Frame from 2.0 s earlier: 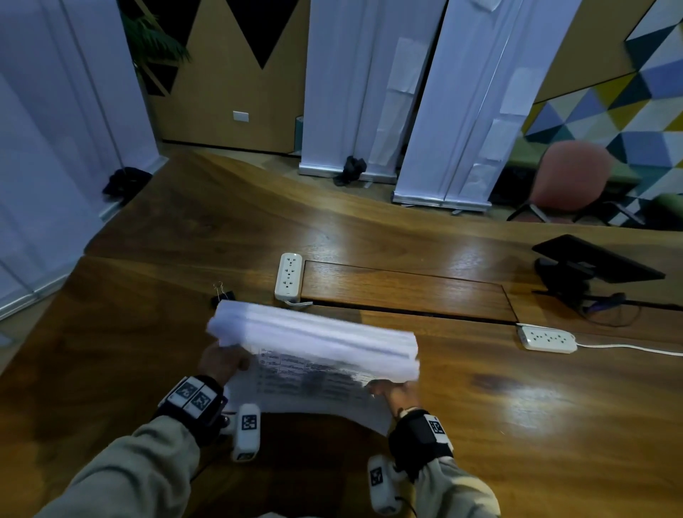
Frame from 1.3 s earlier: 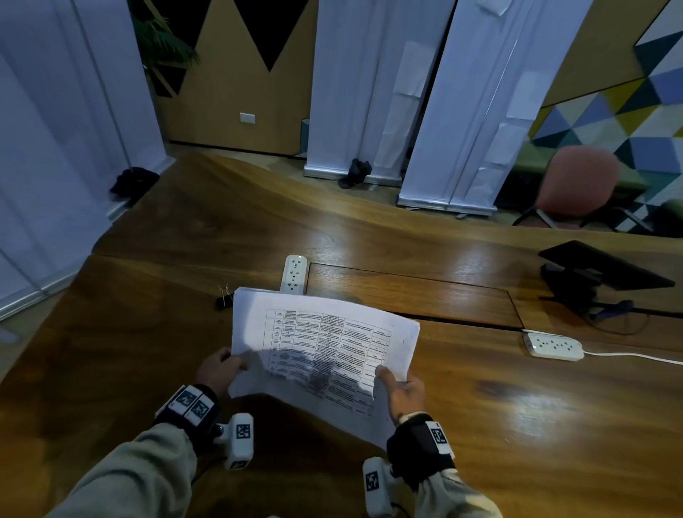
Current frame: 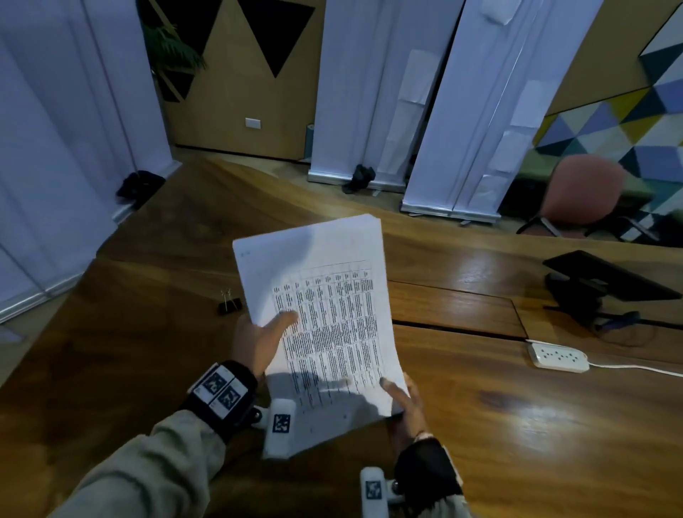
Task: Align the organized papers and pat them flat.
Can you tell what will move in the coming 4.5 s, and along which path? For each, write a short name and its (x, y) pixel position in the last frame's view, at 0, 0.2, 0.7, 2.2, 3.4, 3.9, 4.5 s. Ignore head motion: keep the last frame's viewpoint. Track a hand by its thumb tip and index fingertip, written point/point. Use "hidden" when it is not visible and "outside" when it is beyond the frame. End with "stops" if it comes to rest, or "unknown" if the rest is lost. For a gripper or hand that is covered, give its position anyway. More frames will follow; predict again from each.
stack of printed papers: (320, 329) (326, 322) (350, 344) (329, 345) (326, 345) (327, 348) (255, 358)
left hand: (296, 312)/(286, 313) (302, 309)/(293, 303) (323, 343)/(323, 324) (285, 292)/(277, 300) (291, 335)/(282, 318) (290, 333)/(286, 321) (199, 331)/(209, 315)
right hand: (376, 385)/(384, 375) (383, 357)/(398, 332) (384, 353)/(387, 324) (350, 355)/(368, 328) (384, 326)/(391, 307) (359, 348)/(387, 320) (299, 340)/(303, 313)

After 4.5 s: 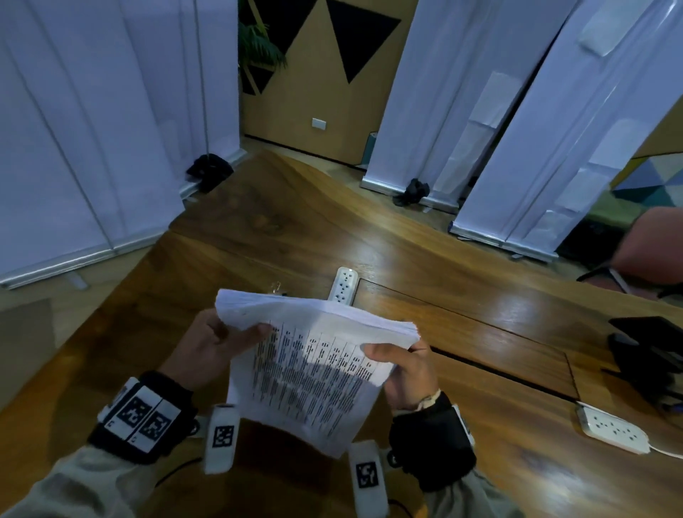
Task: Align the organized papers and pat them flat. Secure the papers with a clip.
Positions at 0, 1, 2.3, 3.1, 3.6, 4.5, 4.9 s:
stack of printed papers: (312, 365) (243, 417) (338, 420) (342, 428) (339, 430) (343, 423) (347, 430)
black binder clip: (277, 292) (270, 297) (412, 343) (379, 344) (366, 340) (361, 323) (373, 339)
left hand: (268, 330)/(274, 313) (226, 354)/(223, 357) (345, 358)/(352, 355) (353, 365)/(358, 363) (346, 368)/(357, 360) (350, 360)/(343, 363) (355, 372)/(348, 376)
right hand: (358, 358)/(362, 329) (269, 295)/(276, 294) (412, 337)/(427, 322) (377, 339)/(397, 328) (364, 343)/(377, 309) (341, 363)/(337, 350) (348, 373)/(369, 309)

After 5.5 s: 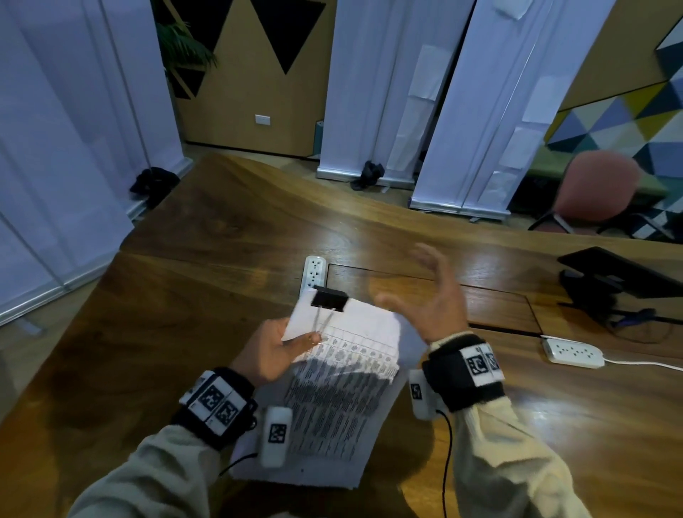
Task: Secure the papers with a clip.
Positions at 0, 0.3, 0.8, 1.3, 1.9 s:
stack of printed papers: (336, 390) (336, 367) (336, 362) (347, 333) (334, 354)
black binder clip: (329, 299) (320, 285) (306, 278) (309, 287) (311, 270)
left hand: (321, 336)/(322, 332) (320, 323)/(324, 310) (302, 296)/(306, 295) (304, 310)/(304, 292) (299, 339)/(283, 331)
right hand: (375, 304)/(413, 247) (368, 362)/(370, 339) (368, 351)/(377, 335) (375, 352)/(391, 332) (352, 384)/(362, 376)

